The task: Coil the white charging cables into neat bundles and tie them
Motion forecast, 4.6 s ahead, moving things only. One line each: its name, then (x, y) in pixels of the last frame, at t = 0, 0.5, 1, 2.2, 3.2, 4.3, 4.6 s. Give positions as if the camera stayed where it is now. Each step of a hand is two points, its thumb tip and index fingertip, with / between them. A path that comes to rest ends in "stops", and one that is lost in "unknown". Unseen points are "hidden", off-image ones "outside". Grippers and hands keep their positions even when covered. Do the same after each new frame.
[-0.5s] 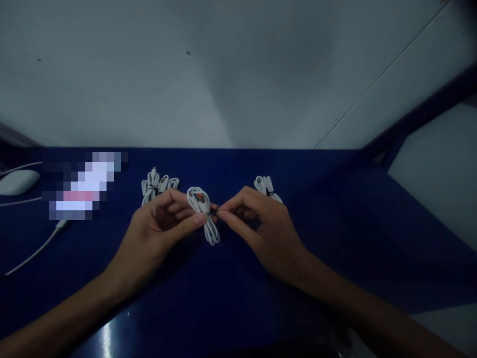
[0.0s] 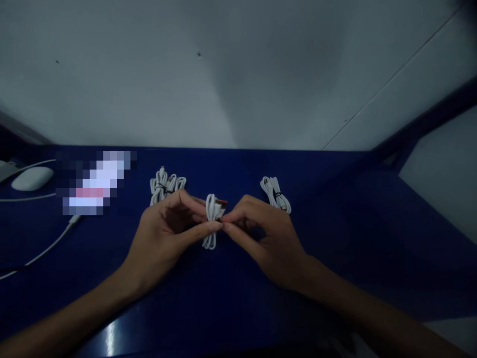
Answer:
coiled white charging cable: (212, 220) (214, 212) (213, 212) (225, 233) (219, 232) (221, 237) (222, 235)
left hand: (220, 229)/(204, 218) (219, 216)/(230, 216) (220, 222)/(218, 209) (209, 242)/(231, 226) (222, 242)/(228, 224) (227, 245)/(230, 238) (222, 245)/(228, 238)
right hand: (222, 227)/(221, 232) (226, 214)/(224, 215) (228, 219)/(222, 224) (217, 236)/(227, 232) (215, 242)/(228, 239) (229, 213)/(243, 245) (233, 211)/(245, 245)

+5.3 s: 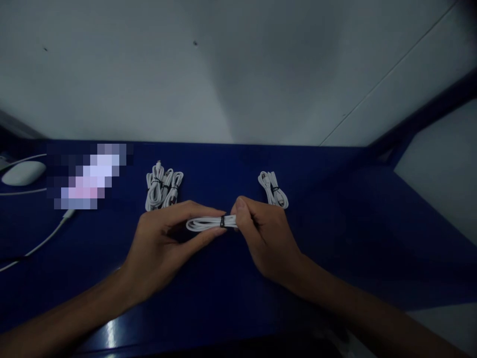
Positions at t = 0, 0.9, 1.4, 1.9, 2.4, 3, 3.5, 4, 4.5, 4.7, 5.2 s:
coiled white charging cable: (221, 222) (222, 222) (220, 224) (221, 222) (236, 208) (231, 200) (231, 197) (230, 201) (226, 202) (223, 203) (225, 206)
left hand: (224, 233)/(231, 217) (230, 233)/(233, 215) (227, 238)/(231, 218) (224, 233)/(233, 214) (229, 223)/(233, 212) (230, 227)/(238, 210) (218, 216)/(240, 222) (222, 218)/(236, 223) (220, 212)/(238, 228) (218, 213)/(237, 226) (215, 209)/(239, 235)
right hand: (234, 204)/(244, 234) (233, 207)/(241, 237) (229, 204)/(243, 237) (232, 202)/(245, 234) (244, 176)/(234, 195) (224, 199)/(222, 199) (235, 188)/(221, 193) (228, 193)/(228, 200) (237, 181)/(231, 202) (231, 188)/(221, 197) (223, 201)/(216, 195)

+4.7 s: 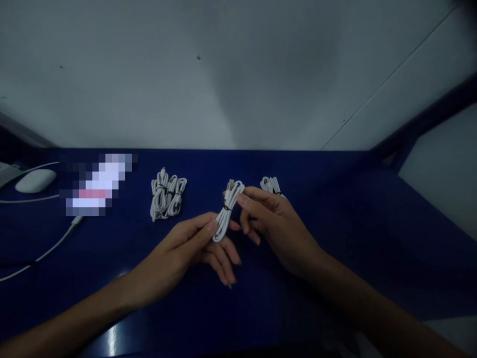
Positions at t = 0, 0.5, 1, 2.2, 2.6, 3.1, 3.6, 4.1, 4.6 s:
coiled white charging cable: (227, 210) (229, 213) (229, 215) (231, 216) (283, 184) (280, 192) stops
left hand: (222, 219)/(241, 232) (220, 216)/(243, 241) (231, 232)/(253, 244) (238, 246)/(248, 249) (237, 246)/(250, 240) (237, 244)/(249, 241) (237, 243)/(249, 241) stops
right hand: (235, 195)/(225, 203) (227, 208)/(220, 201) (225, 206)/(219, 210) (227, 204)/(224, 216) (272, 172)/(279, 181) (270, 182)/(281, 189) (270, 184)/(283, 190) (274, 183)/(283, 190) (273, 180)/(281, 188)

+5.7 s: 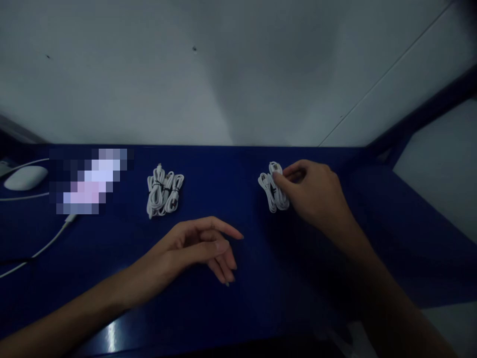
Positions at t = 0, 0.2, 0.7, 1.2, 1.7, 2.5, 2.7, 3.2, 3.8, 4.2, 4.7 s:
coiled white charging cable: (278, 185) (289, 161) (239, 208) (235, 229) (234, 243) (279, 183) (277, 186) stops
left hand: (233, 241)/(245, 241) (232, 241)/(245, 240) (214, 214)/(233, 214) (225, 228)/(235, 224) (228, 228)/(234, 216) (220, 222)/(231, 209) (219, 220)/(230, 208) (219, 220)/(230, 210) (219, 220)/(229, 212) (219, 219)/(229, 211) (217, 217)/(226, 217)
right hand: (273, 172)/(280, 180) (285, 155)/(293, 157) (237, 215)/(233, 212) (231, 217)/(225, 235) (226, 247)/(230, 245) (276, 175)/(274, 181) (271, 178)/(272, 180) (269, 178)/(272, 182) (274, 175)/(272, 181) (269, 181)/(273, 178) (268, 176)/(275, 176)

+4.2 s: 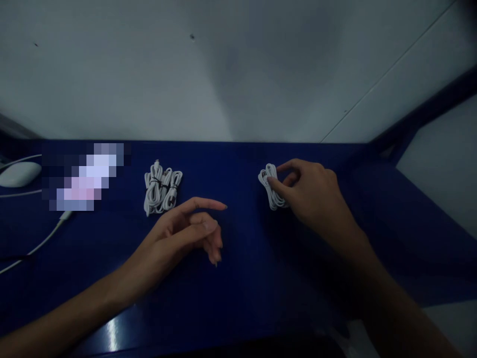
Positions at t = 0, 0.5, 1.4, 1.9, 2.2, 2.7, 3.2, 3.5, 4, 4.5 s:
coiled white charging cable: (154, 183) (154, 183) (147, 187) (191, 189) (221, 202) (228, 187) (223, 189) (218, 204) (215, 200) (210, 201)
left hand: (218, 217)/(229, 209) (216, 216)/(226, 215) (212, 265)/(203, 290) (182, 209)/(181, 225) (186, 189)/(167, 161) (182, 185)/(184, 167) (223, 250)/(225, 207) (222, 235)/(222, 211) (216, 220)/(229, 205) (215, 214)/(221, 222)
right hand: (270, 178)/(274, 175) (269, 173)/(276, 173) (151, 194)/(175, 197) (191, 195)/(199, 207) (221, 208)/(223, 220) (223, 212)/(212, 219) (211, 222)/(223, 224) (213, 224)/(222, 225) (218, 216)/(221, 222) (219, 218)/(220, 223)

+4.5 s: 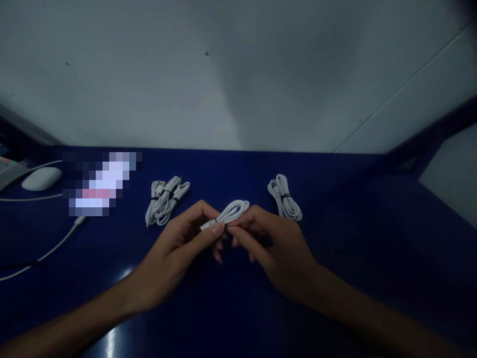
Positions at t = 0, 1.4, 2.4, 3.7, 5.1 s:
coiled white charging cable: (223, 219) (221, 222) (218, 220) (222, 226) (225, 236)
left hand: (225, 228)/(231, 236) (226, 235)/(219, 236) (224, 229)/(226, 222) (230, 239)/(224, 236) (226, 233)/(227, 240)
right hand: (228, 231)/(229, 237) (239, 228)/(233, 234) (231, 238)/(241, 247) (244, 220)/(239, 230) (238, 231)/(228, 236)

